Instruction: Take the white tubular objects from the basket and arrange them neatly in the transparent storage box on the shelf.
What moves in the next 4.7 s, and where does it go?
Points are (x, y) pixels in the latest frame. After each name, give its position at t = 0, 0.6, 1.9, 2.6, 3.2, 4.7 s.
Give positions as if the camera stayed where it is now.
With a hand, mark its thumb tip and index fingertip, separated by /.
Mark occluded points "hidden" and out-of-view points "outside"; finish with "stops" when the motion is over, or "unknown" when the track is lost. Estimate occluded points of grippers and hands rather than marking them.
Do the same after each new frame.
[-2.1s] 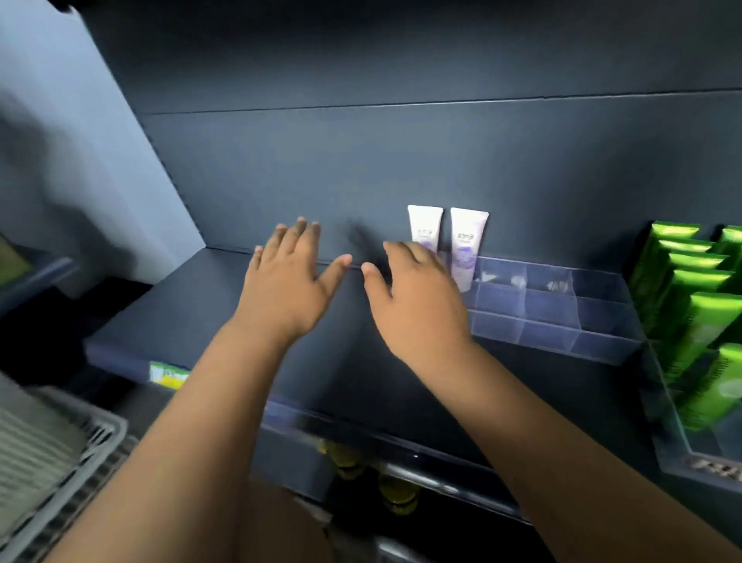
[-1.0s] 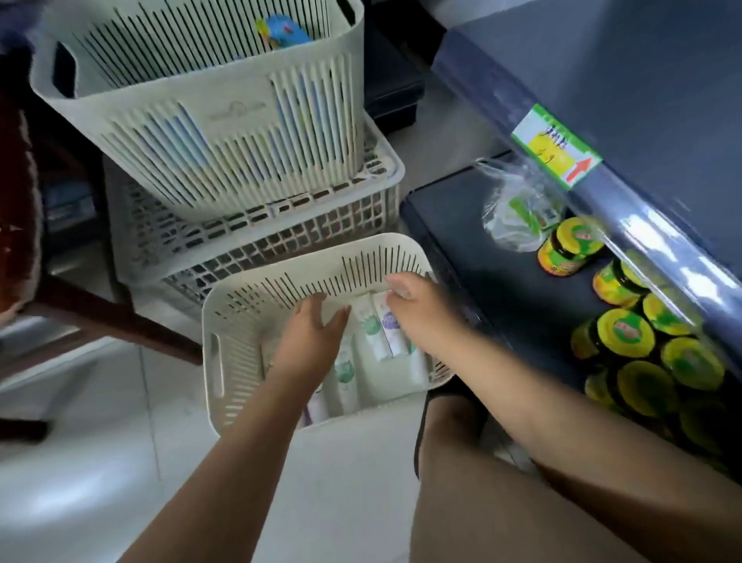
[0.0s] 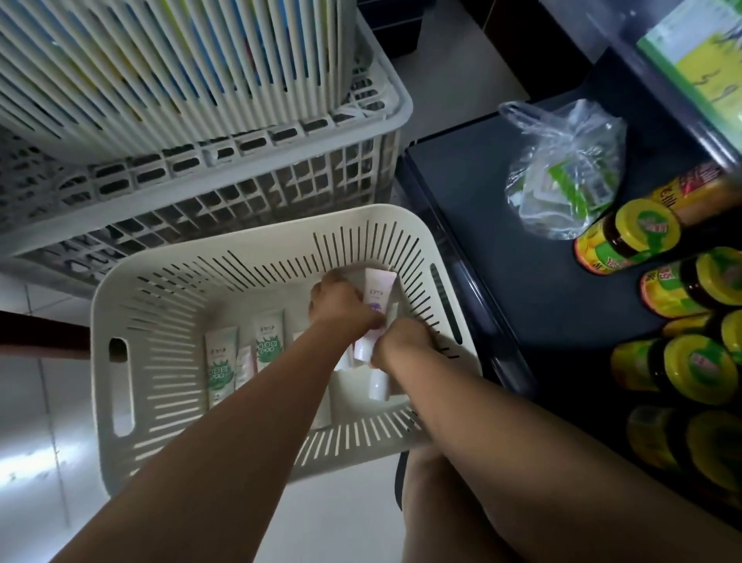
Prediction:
white tube with purple label: (374, 311) (347, 275) hidden hidden hidden hidden
white tube with green label: (381, 366) (386, 290) hidden hidden hidden hidden
left hand: (385, 321)/(353, 298) (361, 279)/(332, 259) unknown
right hand: (377, 342)/(386, 336) (373, 312)/(377, 293) unknown

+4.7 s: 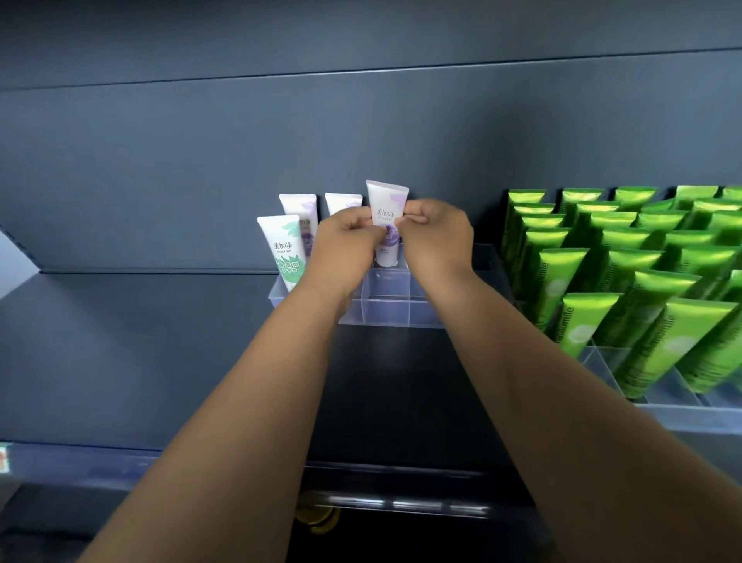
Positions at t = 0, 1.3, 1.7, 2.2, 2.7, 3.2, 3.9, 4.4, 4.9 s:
left hand: (385, 238)/(393, 223) (388, 251)/(397, 244) (379, 246)/(370, 254) (124, 378)/(57, 328) unknown
right hand: (408, 224)/(394, 211) (399, 241)/(394, 236) (396, 237)/(406, 251) (173, 364)/(205, 293) unknown

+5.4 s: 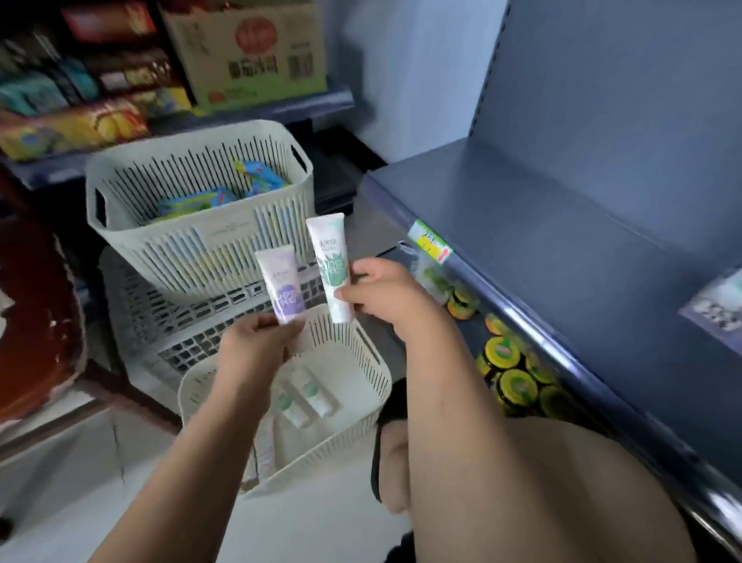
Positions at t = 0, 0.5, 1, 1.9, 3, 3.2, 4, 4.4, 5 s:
white tube with purple label: (285, 296) (620, 193) outside outside outside outside outside outside outside
white tube with green label: (333, 268) (728, 228) outside outside outside outside stops
left hand: (304, 322)/(295, 323) (607, 246)/(578, 237) outside outside outside outside outside outside outside
right hand: (336, 302)/(340, 291) (693, 280)/(709, 247) outside outside outside outside outside outside outside

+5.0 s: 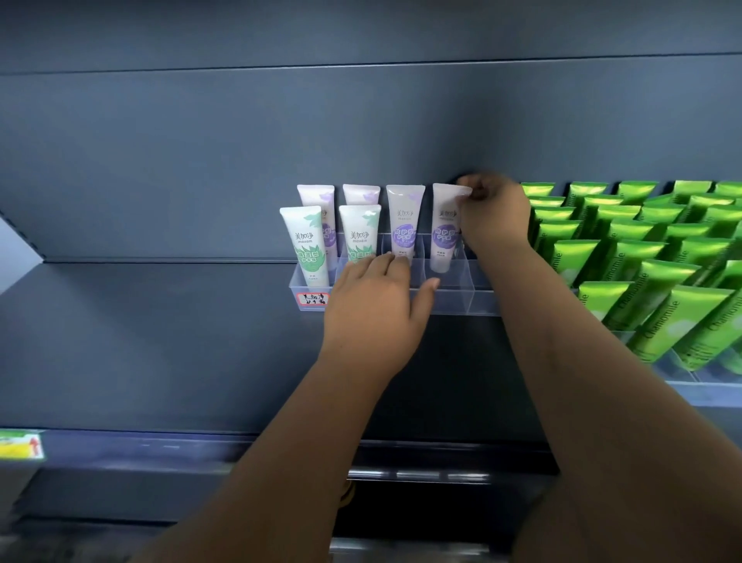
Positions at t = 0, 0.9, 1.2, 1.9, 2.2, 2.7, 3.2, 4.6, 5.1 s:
white tube with purple label: (446, 228) (450, 198) stops
white tube with green label: hidden hidden outside outside outside outside outside (406, 229) (411, 209)
white tube with green label: hidden hidden outside outside outside outside outside (457, 232) (450, 196)
left hand: (426, 278)/(400, 271) outside outside outside outside outside outside (405, 254)/(391, 207) (412, 205)/(408, 166)
right hand: (473, 200)/(456, 186) outside outside outside outside outside outside (449, 275)/(452, 238) (448, 185)/(457, 190)

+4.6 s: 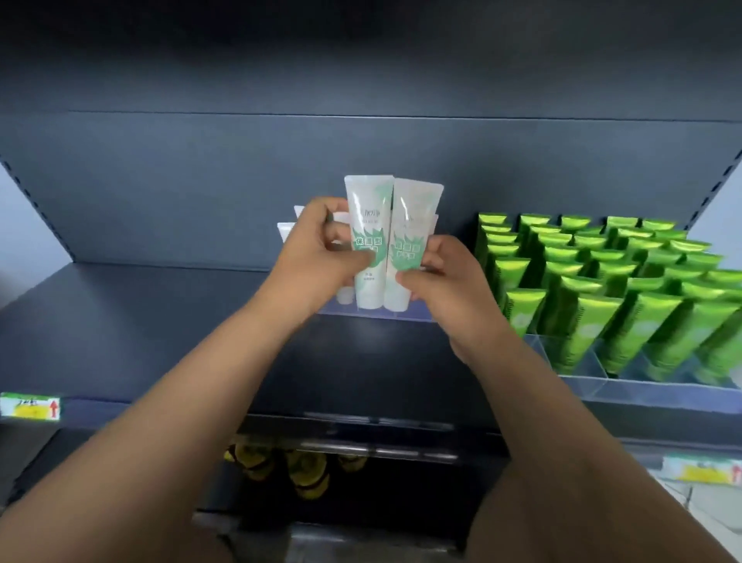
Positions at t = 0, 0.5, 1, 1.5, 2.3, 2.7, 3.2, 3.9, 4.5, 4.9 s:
white tube with green label: (370, 241) (379, 227) (374, 241) (385, 259) (380, 265) stops
white tube with green label: (408, 245) (409, 219) (412, 237) (410, 253) (420, 268) stops
left hand: (367, 260)/(356, 223) (378, 224)/(375, 194) (378, 228)/(376, 214) (376, 247)/(376, 234) (359, 243)/(374, 226) (353, 244)/(370, 223) (355, 249)/(374, 230) (364, 249)/(375, 222) (229, 287)/(180, 255) outside
right hand: (402, 278)/(405, 250) (408, 210)/(417, 215) (418, 217)/(419, 212) (419, 236)/(419, 221) (440, 250)/(425, 222) (440, 250)/(422, 223) (437, 251)/(420, 223) (427, 253)/(417, 226) (269, 284)/(280, 241) outside

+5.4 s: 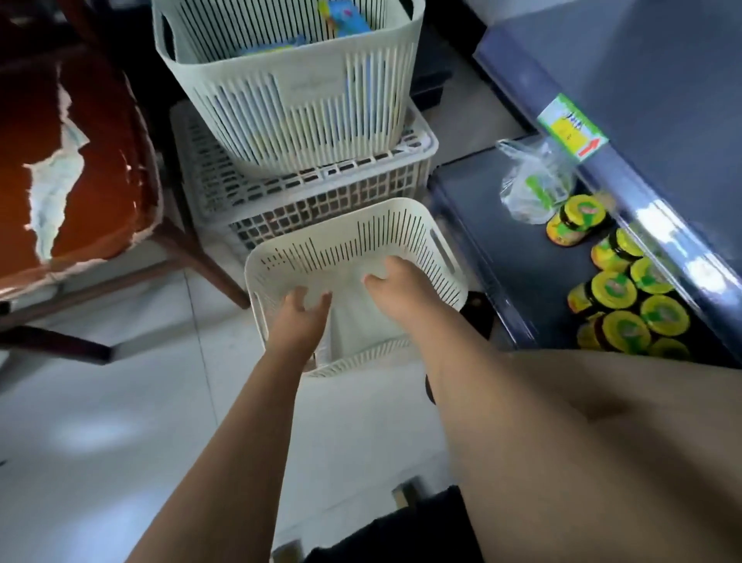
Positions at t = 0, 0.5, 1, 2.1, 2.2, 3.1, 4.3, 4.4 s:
white tube with green label: hidden (295, 311) (324, 340) (352, 280) (357, 269) outside hidden hidden
white tube with purple label: (323, 342) (323, 342) (332, 346) (367, 283) (374, 268) outside hidden hidden
left hand: (328, 290)/(308, 290) (309, 323)/(302, 322) (324, 330)/(324, 331) (356, 288)/(358, 277) (362, 274)/(364, 263) outside unknown
right hand: (367, 274)/(381, 268) (347, 330)/(345, 339) (336, 346)/(330, 344) (369, 272)/(384, 264) (372, 263)/(377, 248) outside unknown

